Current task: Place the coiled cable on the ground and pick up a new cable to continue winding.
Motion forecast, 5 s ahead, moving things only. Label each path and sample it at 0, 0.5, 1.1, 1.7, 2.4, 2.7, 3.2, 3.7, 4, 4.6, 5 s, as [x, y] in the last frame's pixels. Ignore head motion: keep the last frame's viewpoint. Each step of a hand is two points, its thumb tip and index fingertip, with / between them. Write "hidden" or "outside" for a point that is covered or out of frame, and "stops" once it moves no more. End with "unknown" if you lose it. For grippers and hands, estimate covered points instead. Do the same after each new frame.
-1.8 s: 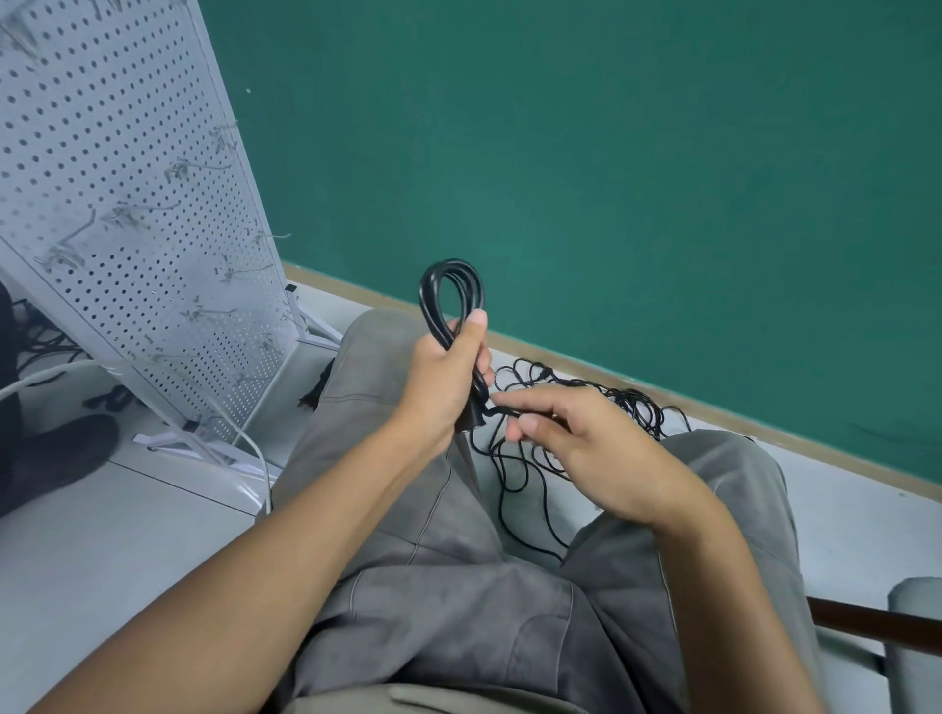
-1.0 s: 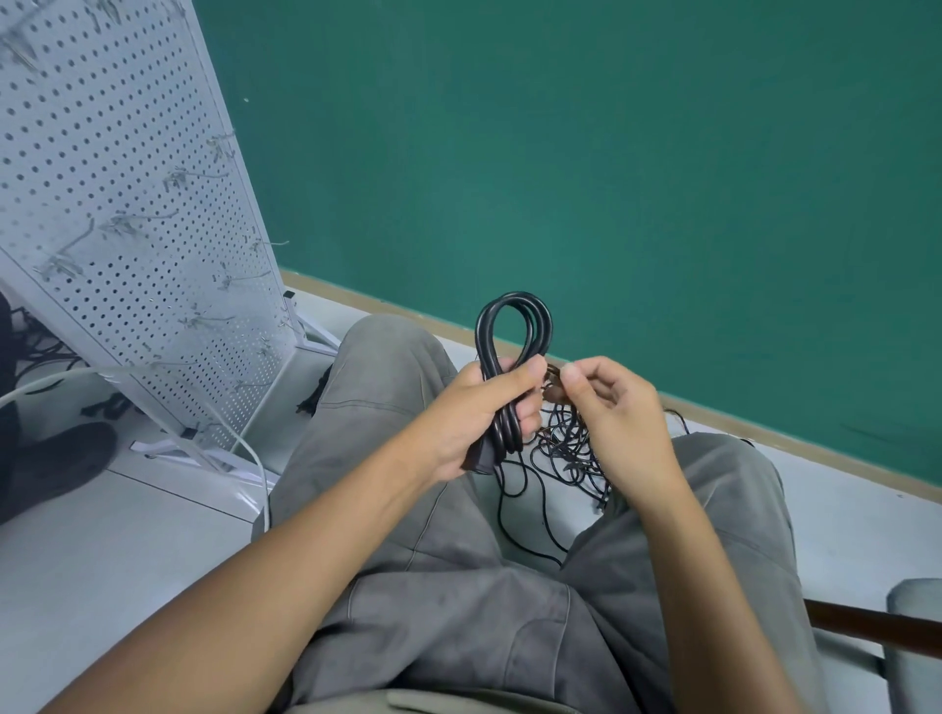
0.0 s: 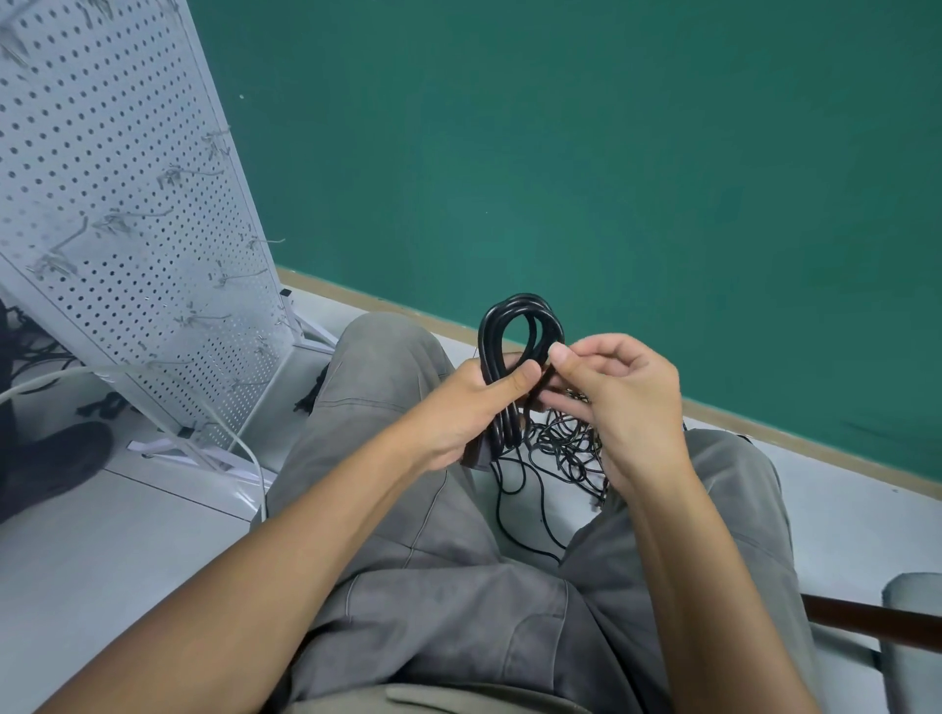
black power cable: [509, 372] [504, 372] [412, 327] [494, 363] [506, 380] [488, 364] [511, 381] [512, 389] [504, 383] [426, 339] [408, 323]
left hand: [535, 366]/[556, 374] [538, 355]/[532, 400] [423, 285]/[434, 323] [521, 335]/[529, 393] [543, 364]/[536, 399] [528, 344]/[519, 374] [564, 393]/[563, 388] [552, 405]/[569, 391] [547, 383]/[569, 390] [457, 297]/[460, 334] [434, 288]/[432, 317]
right hand: [554, 349]/[567, 353] [551, 347]/[527, 373] [481, 447]/[490, 484] [493, 418]/[517, 404] [530, 383]/[557, 390] [560, 391]/[551, 400] [577, 358]/[564, 356] [558, 334]/[544, 330] [542, 323]/[569, 320] [516, 396]/[476, 428] [503, 463]/[482, 453]

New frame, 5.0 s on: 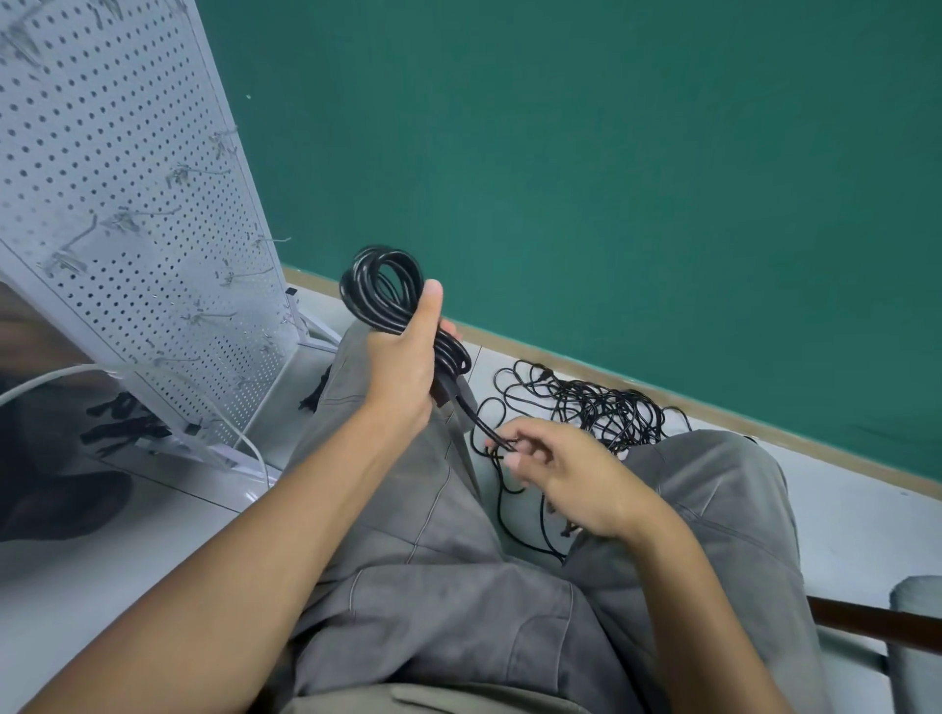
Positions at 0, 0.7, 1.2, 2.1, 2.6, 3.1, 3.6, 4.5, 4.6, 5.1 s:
black power cable: [412, 321] [508, 366] [483, 355] [516, 387] [532, 411] [548, 412] [535, 419] [534, 394] stops
left hand: [439, 286]/[437, 315] [537, 346]/[538, 395] [538, 351]/[514, 369] [555, 403]/[566, 379] [575, 432]/[568, 428] [598, 439]/[564, 368] [571, 454]/[562, 424] [586, 422]/[599, 381] [577, 418]/[589, 375] [570, 416]/[565, 391]
right hand: [507, 461]/[486, 451] [535, 377]/[571, 379] [566, 401]/[565, 395] [558, 347]/[583, 342] [548, 334]/[533, 358] [551, 328]/[552, 365] [518, 348]/[532, 384] [527, 321]/[519, 330] [529, 311]/[516, 321] [536, 292]/[524, 318]

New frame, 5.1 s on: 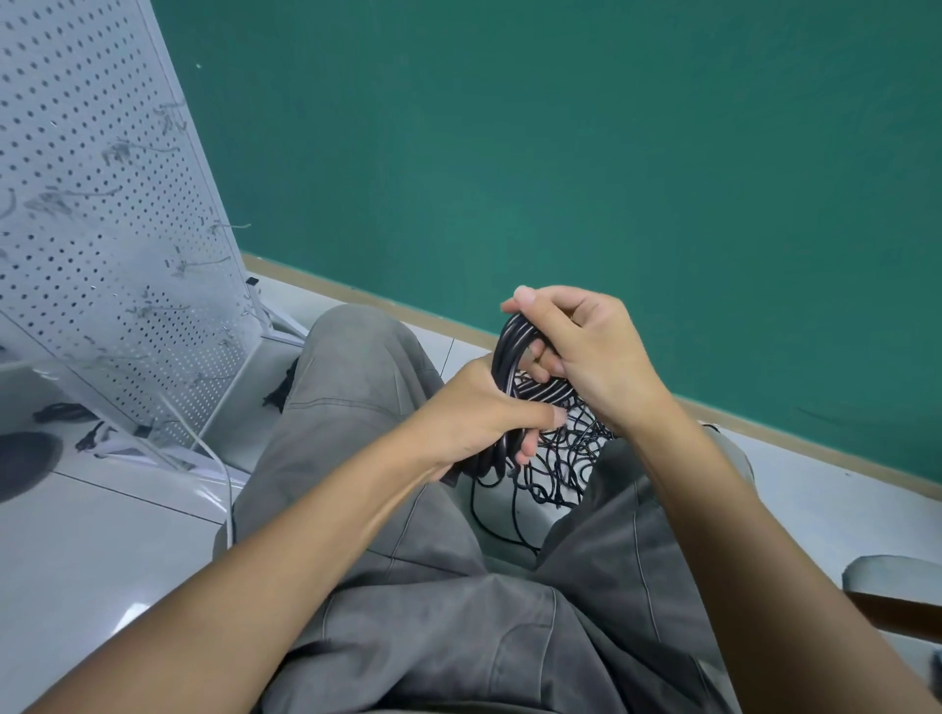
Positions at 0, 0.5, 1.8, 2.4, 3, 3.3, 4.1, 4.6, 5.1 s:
black power cable: [518, 392] [461, 344] [472, 359] [481, 367] [494, 377] [493, 377] [397, 317] [421, 332] [461, 352]
left hand: [555, 418]/[549, 393] [500, 337]/[496, 360] [502, 331]/[498, 374] [532, 366]/[509, 382] [542, 375]/[539, 380] [535, 375]/[543, 378] [425, 279]/[424, 321] [451, 295]/[444, 343] [484, 308]/[493, 362]
right hand: [520, 290]/[507, 317] [533, 355]/[458, 400] [512, 374]/[535, 370] [547, 381]/[534, 394] [551, 355]/[551, 353] [537, 334]/[554, 333] [490, 414]/[465, 454] [484, 433]/[493, 458] [485, 379]/[512, 370]

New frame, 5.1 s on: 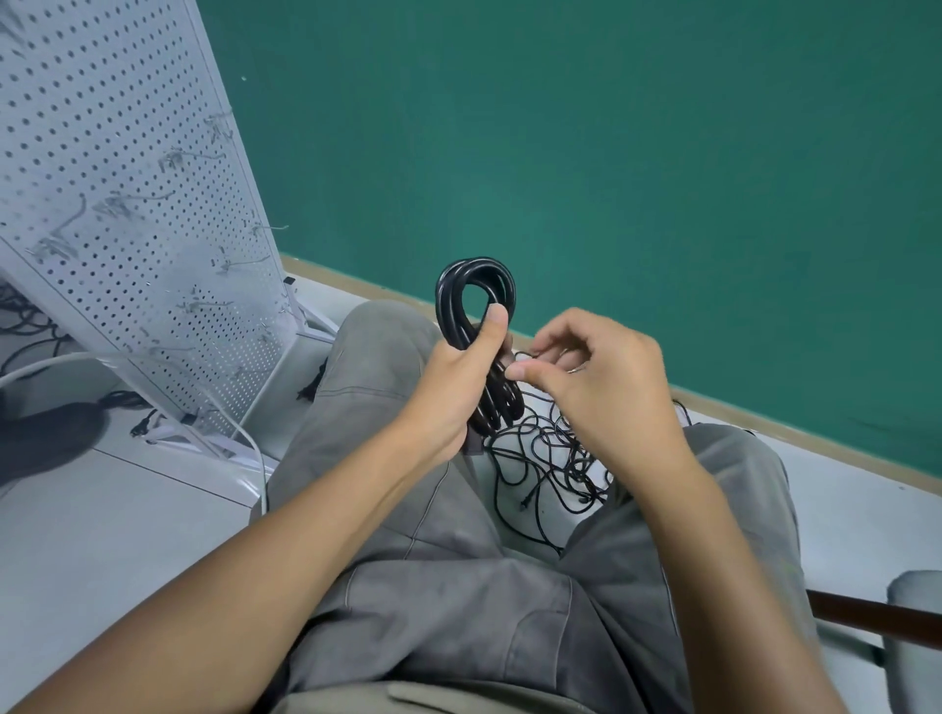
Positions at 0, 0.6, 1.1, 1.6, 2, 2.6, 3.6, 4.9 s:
black power cable: [481, 342] [499, 360] [506, 363] [518, 373] [521, 375] [449, 331] [491, 344] [513, 369]
left hand: [504, 300]/[512, 352] [548, 349]/[562, 373] [557, 369]/[537, 384] [566, 385]/[577, 364] [566, 381]/[581, 370] [483, 307]/[490, 338] [531, 335]/[527, 352] [568, 387]/[564, 374]
right hand: [504, 368]/[530, 359] [536, 371]/[541, 365] [577, 373]/[561, 383] [574, 321]/[563, 328] [563, 302]/[564, 318] [551, 347]/[479, 385] [520, 383]/[529, 354] [563, 338]/[562, 327]

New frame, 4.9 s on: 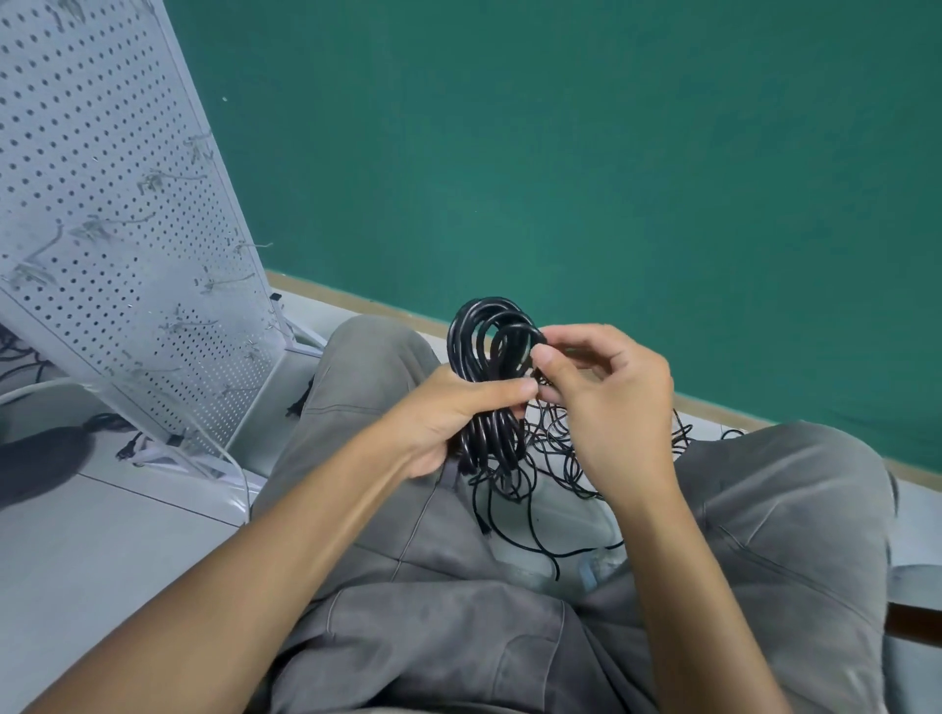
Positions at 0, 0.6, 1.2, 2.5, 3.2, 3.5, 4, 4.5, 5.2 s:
black power cable: [492, 383] [497, 392] [389, 329] [475, 367] [489, 389] [491, 390] [494, 396] [495, 391] [399, 333]
left hand: [547, 398]/[543, 386] [540, 396]/[552, 383] [410, 291]/[395, 330] [515, 361]/[513, 385] [530, 407]/[549, 395] [528, 405]/[554, 391] [543, 417]/[549, 417] [531, 398]/[542, 412] [425, 314]/[428, 330]
right hand: [540, 350]/[537, 340] [545, 331]/[548, 332] [496, 415]/[473, 467] [535, 390]/[532, 385] [532, 345]/[527, 336] [527, 333]/[529, 326] [516, 336]/[519, 333] [541, 331]/[533, 338] [479, 458]/[498, 481]

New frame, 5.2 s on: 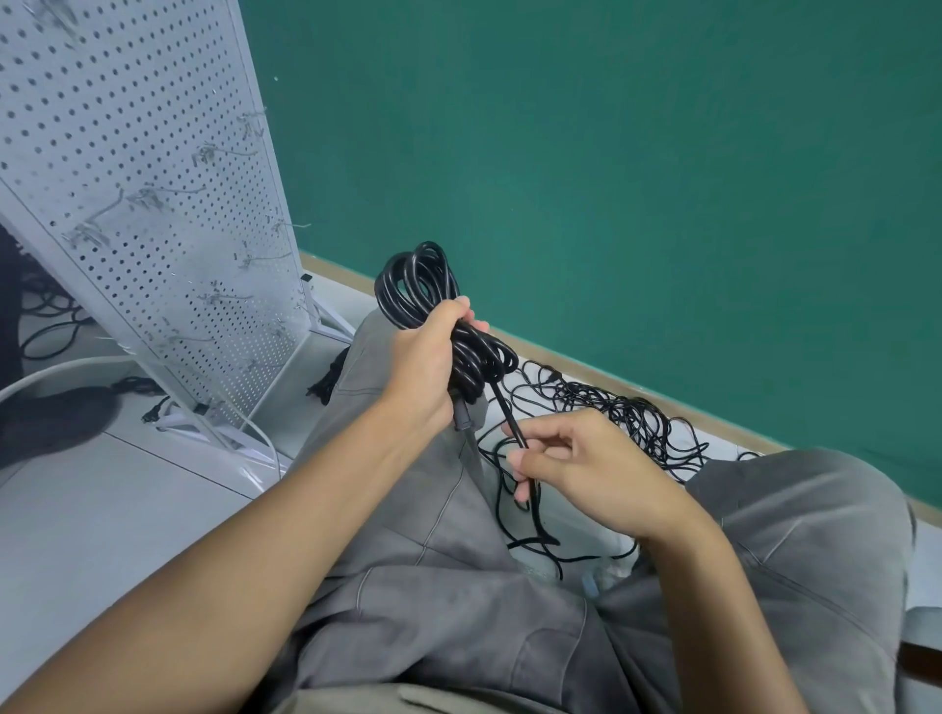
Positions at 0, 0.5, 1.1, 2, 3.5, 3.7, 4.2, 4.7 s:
black power cable: [443, 322] [506, 350] [530, 377] [520, 362] [546, 404] [542, 394] [545, 399] [552, 387]
left hand: [468, 307]/[471, 323] [533, 354]/[531, 363] [580, 385]/[573, 390] [571, 370]/[567, 381] [596, 427]/[595, 428] [591, 402]/[600, 418] [588, 406]/[601, 427] [590, 393]/[589, 389]
right hand: [512, 453]/[529, 478] [539, 387]/[552, 372] [549, 369]/[576, 364] [602, 333]/[607, 331] [563, 334]/[543, 354] [568, 311]/[547, 344] [573, 322]/[587, 359] [556, 313]/[563, 310]

